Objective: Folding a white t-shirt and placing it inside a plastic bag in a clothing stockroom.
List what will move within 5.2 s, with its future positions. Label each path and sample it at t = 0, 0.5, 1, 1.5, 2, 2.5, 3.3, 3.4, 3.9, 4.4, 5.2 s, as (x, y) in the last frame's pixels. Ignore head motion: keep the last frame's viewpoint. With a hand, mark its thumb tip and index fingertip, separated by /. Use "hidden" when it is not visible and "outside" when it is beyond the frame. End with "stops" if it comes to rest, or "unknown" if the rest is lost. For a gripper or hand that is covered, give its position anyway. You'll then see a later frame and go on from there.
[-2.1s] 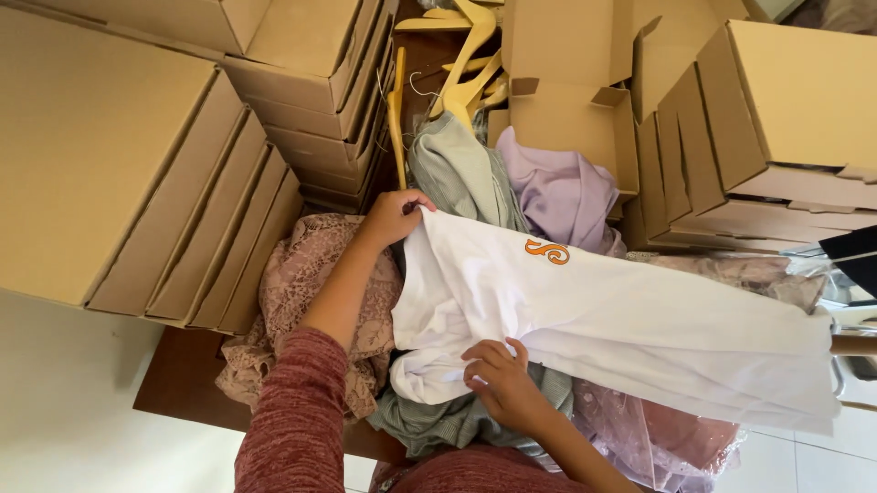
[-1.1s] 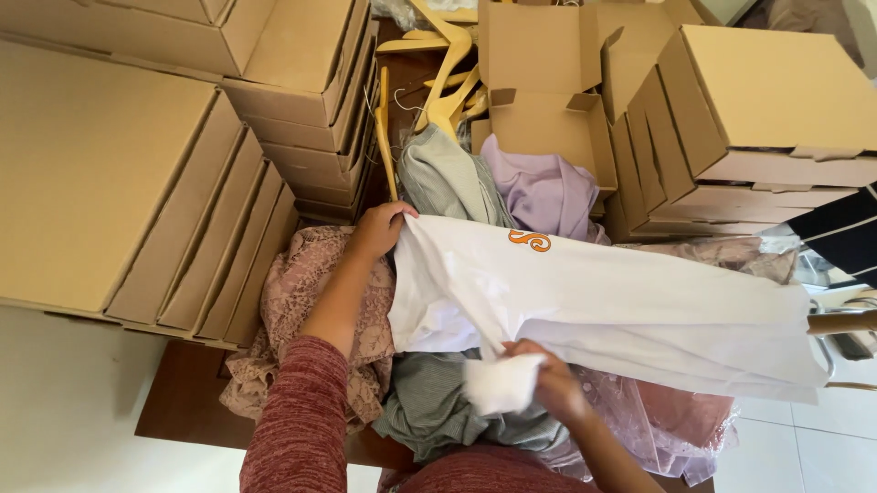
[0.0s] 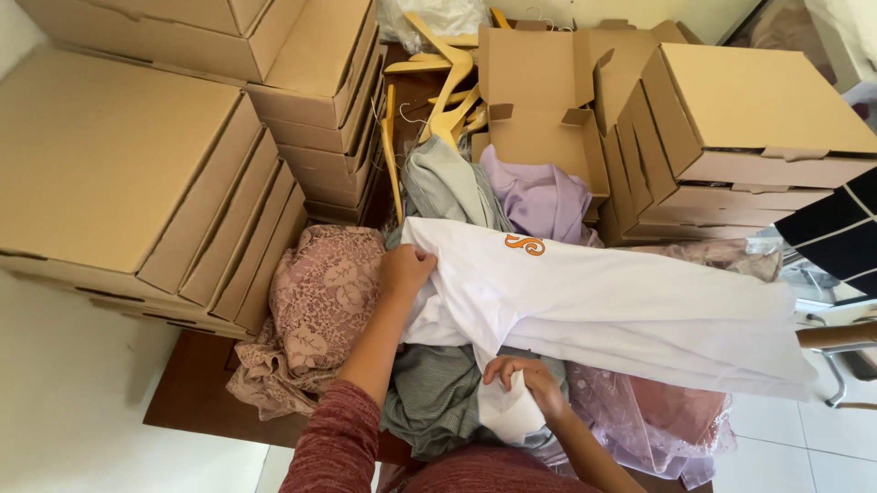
white t-shirt with orange print: (589, 301) (587, 302) (584, 310) (588, 320) (580, 316) (578, 315) (590, 317) (598, 317) (593, 312) (591, 304) (577, 297)
left hand: (434, 257)/(424, 261) (408, 267)/(401, 267) (420, 292)/(431, 284) (412, 272)/(413, 268) (411, 264)/(409, 260) (427, 272)/(434, 256) (617, 353)/(620, 347) (614, 342)/(615, 338) (552, 324)/(555, 298) (508, 272)/(507, 266) (452, 252)/(442, 244)
right hand: (518, 374)/(514, 389) (542, 377)/(531, 374) (530, 364)/(524, 360) (617, 412)/(617, 381) (671, 409)/(659, 378) (711, 409)/(724, 380) (753, 410)/(761, 399) (771, 403)/(776, 391) (774, 318)/(774, 320) (793, 309)/(782, 311) (777, 304)/(780, 311)

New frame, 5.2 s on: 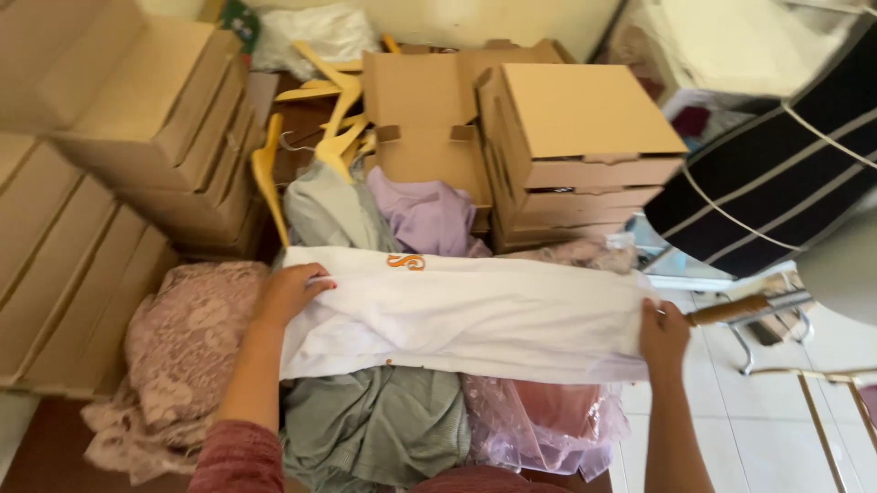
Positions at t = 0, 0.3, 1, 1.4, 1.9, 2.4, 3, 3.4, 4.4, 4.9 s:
white t-shirt with orange print: (466, 315) (460, 315) (456, 317) (461, 324) (461, 330) (484, 330) (437, 317) (412, 314) (404, 317) (404, 319)
left hand: (334, 285)/(324, 278) (317, 269)/(304, 263) (398, 282)/(368, 248) (549, 322)/(538, 275) (563, 323)/(547, 277) (606, 343)/(596, 292) (506, 283)/(556, 274) (429, 288)/(468, 273) (444, 299)/(428, 281) (484, 305)/(470, 275)
right hand: (647, 298)/(652, 304) (644, 292)/(651, 298) (641, 305)/(646, 312) (643, 290)/(650, 282) (640, 295)/(637, 295) (653, 324)/(651, 319) (566, 302)/(580, 292) (478, 313)/(485, 300) (477, 313)/(487, 277) (493, 312)/(499, 280)

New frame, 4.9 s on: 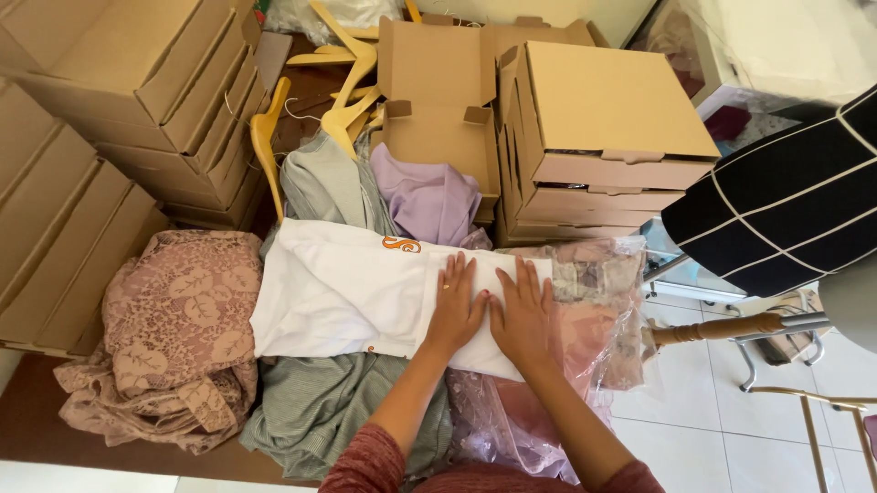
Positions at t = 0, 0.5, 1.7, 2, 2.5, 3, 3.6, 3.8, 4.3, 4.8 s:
white t-shirt with orange print: (400, 299) (398, 300) (320, 288) (311, 294) (321, 295) (318, 291) (334, 283) (333, 284) (322, 288) (341, 292)
left hand: (485, 294)/(475, 261) (476, 291)/(458, 255) (326, 269)/(351, 256) (306, 280)/(336, 269) (283, 270)/(322, 266) (314, 270)/(287, 242) (323, 249)/(308, 221) (307, 258)/(301, 232) (258, 340)/(267, 314) (284, 353)/(293, 328)
right hand: (494, 303)/(504, 270) (523, 324)/(535, 318) (271, 293)/(290, 286) (277, 299)/(284, 275) (324, 304)/(327, 259) (332, 295)/(335, 253) (346, 276)/(375, 232) (347, 274)/(375, 231) (349, 333)/(365, 292) (407, 346)/(414, 323)

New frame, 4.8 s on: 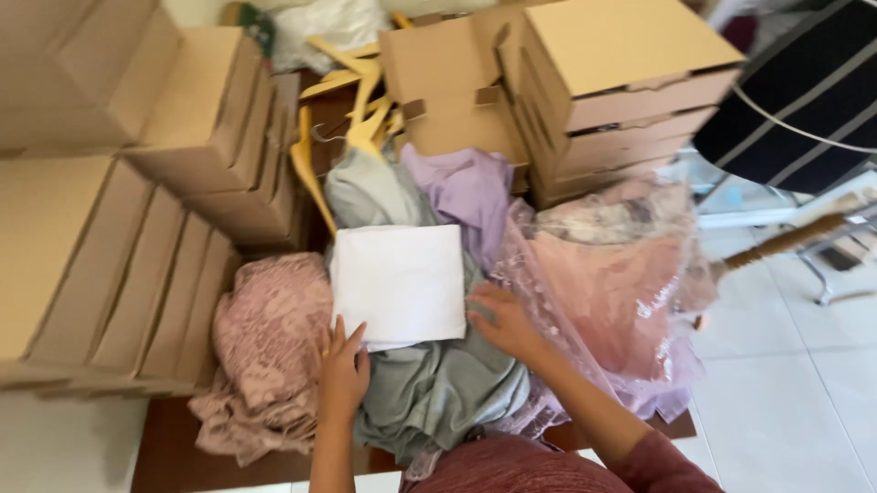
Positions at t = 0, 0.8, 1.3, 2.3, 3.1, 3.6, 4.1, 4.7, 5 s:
bunch of wooden hangers: (370, 130) (370, 130) (370, 130) (370, 130) (365, 130) (405, 121) (402, 119) (460, 15) (492, 59)
grey-green garment: (432, 373) (432, 373) (432, 373) (412, 244) (386, 244) (373, 182) stops
left hand: (366, 349)/(368, 325) (451, 368)/(463, 352) (406, 314)/(415, 296) (409, 220)/(408, 229) (417, 234)/(412, 228) (381, 200)/(342, 184) (363, 181)/(345, 164) (438, 101)/(437, 93) (474, 107)/(475, 93)
right hand: (476, 315)/(475, 293) (603, 290)/(639, 258) (451, 210)/(449, 190) (417, 215)/(412, 221) (370, 189)/(365, 177) (395, 174)/(400, 143) (395, 162)/(415, 137) (445, 49)/(464, 10) (479, 70)/(502, 35)

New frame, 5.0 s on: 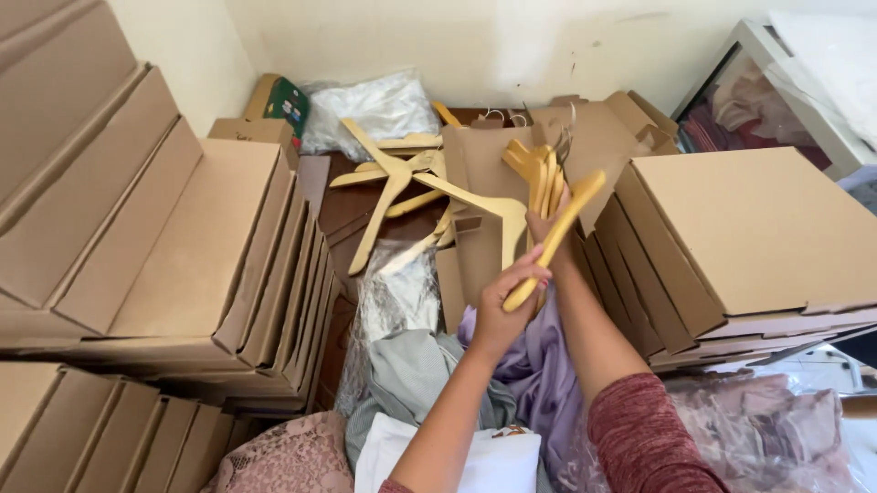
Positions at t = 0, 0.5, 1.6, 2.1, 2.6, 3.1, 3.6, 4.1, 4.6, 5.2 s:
white t-shirt with orange print: (466, 459) (466, 459) (466, 459) (466, 459) (466, 459) (466, 459) (466, 459) (466, 459) (466, 459) outside
clear plastic bag: (395, 301) (395, 301) (395, 301) (378, 302) (381, 308) (551, 277) (446, 421) (448, 460) (465, 416) (452, 391)
bunch of wooden hangers: (545, 199) (518, 206) (477, 201) stops
grey-green garment: (418, 381) (418, 381) (407, 392) (388, 406) (387, 413) outside stops
left hand: (542, 287)/(548, 275) (524, 323)/(531, 289) (474, 392)/(447, 382) (459, 399)/(442, 391) (461, 406)/(436, 396) (389, 365)/(397, 329) (322, 446)/(318, 427) outside/(351, 466) outside outside/(520, 490)
right hand: (530, 209)/(561, 177) (537, 273)/(550, 237) (432, 293)/(423, 273) (401, 350)/(407, 321) (419, 289)/(418, 292) (559, 311)/(541, 309) (585, 400)/(562, 395) outside/(593, 487) outside outside

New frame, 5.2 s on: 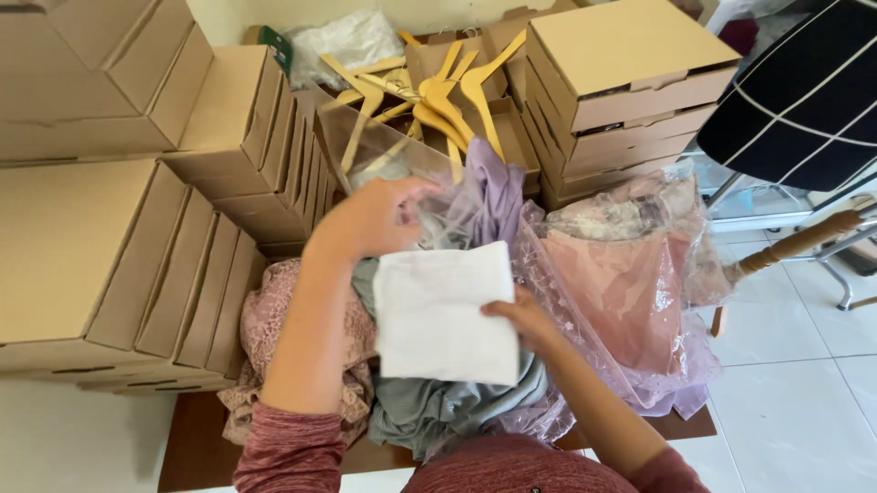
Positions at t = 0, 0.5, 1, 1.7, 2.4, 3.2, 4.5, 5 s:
white t-shirt with orange print: (447, 315) (634, 229) (581, 268) (556, 276) (572, 321) (581, 342) (528, 340) (529, 269)
clear plastic bag: (404, 171) (401, 206) (370, 254) (370, 254) (371, 255) (368, 243) (376, 232) (382, 228)
left hand: (415, 230)/(438, 195) (460, 255)/(484, 236) (508, 358)/(497, 313) (495, 285)/(492, 269) (437, 354)/(434, 312) (444, 311)/(453, 285) (440, 260)/(464, 216) (467, 252)/(487, 190)
right hand: (489, 309)/(487, 292) (565, 286)/(566, 261) (570, 246)/(580, 204) (571, 278)/(589, 260) (586, 322)/(583, 299) (608, 341)/(596, 324) (562, 328)/(538, 330) (540, 295)/(523, 288)

